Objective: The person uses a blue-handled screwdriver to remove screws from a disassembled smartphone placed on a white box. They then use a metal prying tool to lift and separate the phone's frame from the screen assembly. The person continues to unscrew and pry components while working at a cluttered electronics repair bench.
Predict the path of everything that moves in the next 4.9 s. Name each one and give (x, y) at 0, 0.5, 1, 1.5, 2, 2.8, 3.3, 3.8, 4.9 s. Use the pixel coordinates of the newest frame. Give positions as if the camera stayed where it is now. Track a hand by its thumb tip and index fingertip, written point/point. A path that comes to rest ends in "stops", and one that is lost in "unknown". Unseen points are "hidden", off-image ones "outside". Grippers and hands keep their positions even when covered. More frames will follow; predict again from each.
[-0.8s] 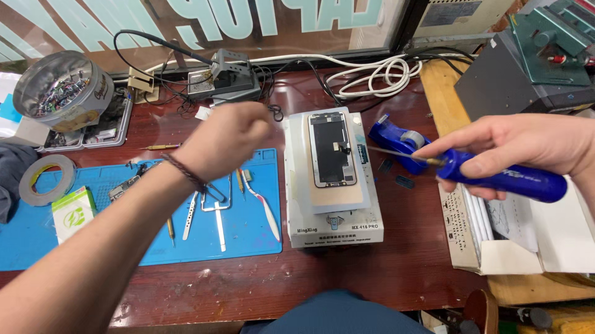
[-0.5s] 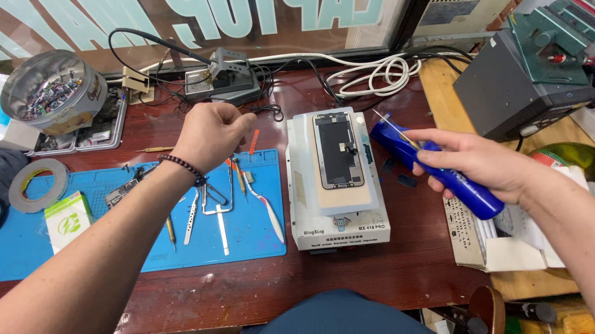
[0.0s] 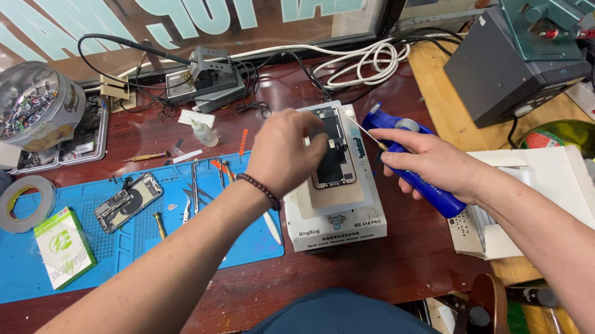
blue-handled screwdriver tool: (418, 182) (433, 183) (430, 179) (427, 178) (426, 179) (423, 177) (421, 174) (424, 176) (464, 175)
left hand: (322, 138)/(317, 127) (389, 176)/(404, 116) (376, 174)/(382, 113) (376, 173)/(380, 115) (376, 172)/(380, 115) (373, 169)/(377, 113) (372, 166)/(377, 109) (374, 168)/(381, 110) (323, 160)/(312, 158)
right hand: (381, 158)/(370, 134) (390, 157)/(381, 160) (387, 160)/(374, 157) (385, 159)/(372, 155) (382, 158)/(371, 156) (380, 155)/(369, 152) (381, 153)/(368, 148) (383, 152)/(370, 147) (452, 185)/(405, 163)

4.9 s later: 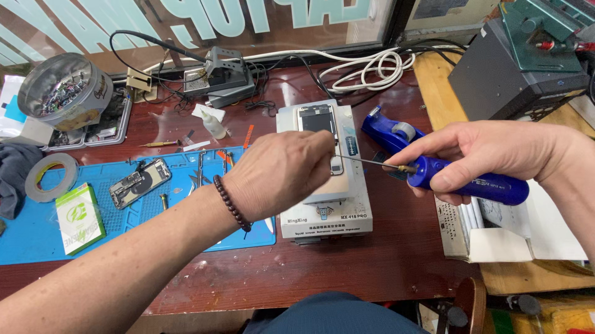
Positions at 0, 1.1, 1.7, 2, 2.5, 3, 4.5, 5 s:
blue-handled screwdriver tool: (457, 181) (440, 201) (431, 198) (432, 198) (465, 196) (429, 189) (442, 227) (441, 242)
left hand: (318, 156)/(309, 153) (384, 191)/(403, 131) (377, 194)/(390, 135) (376, 194)/(392, 135) (362, 170)/(368, 166) (299, 171)/(291, 172) (285, 170)/(290, 166) (349, 230)/(383, 191)
right hand: (444, 190)/(401, 167) (398, 173)/(385, 168) (390, 171)/(378, 169) (392, 171)/(382, 171) (427, 187)/(399, 165) (403, 196)/(368, 172) (404, 198)/(398, 178) (401, 211)/(392, 190)

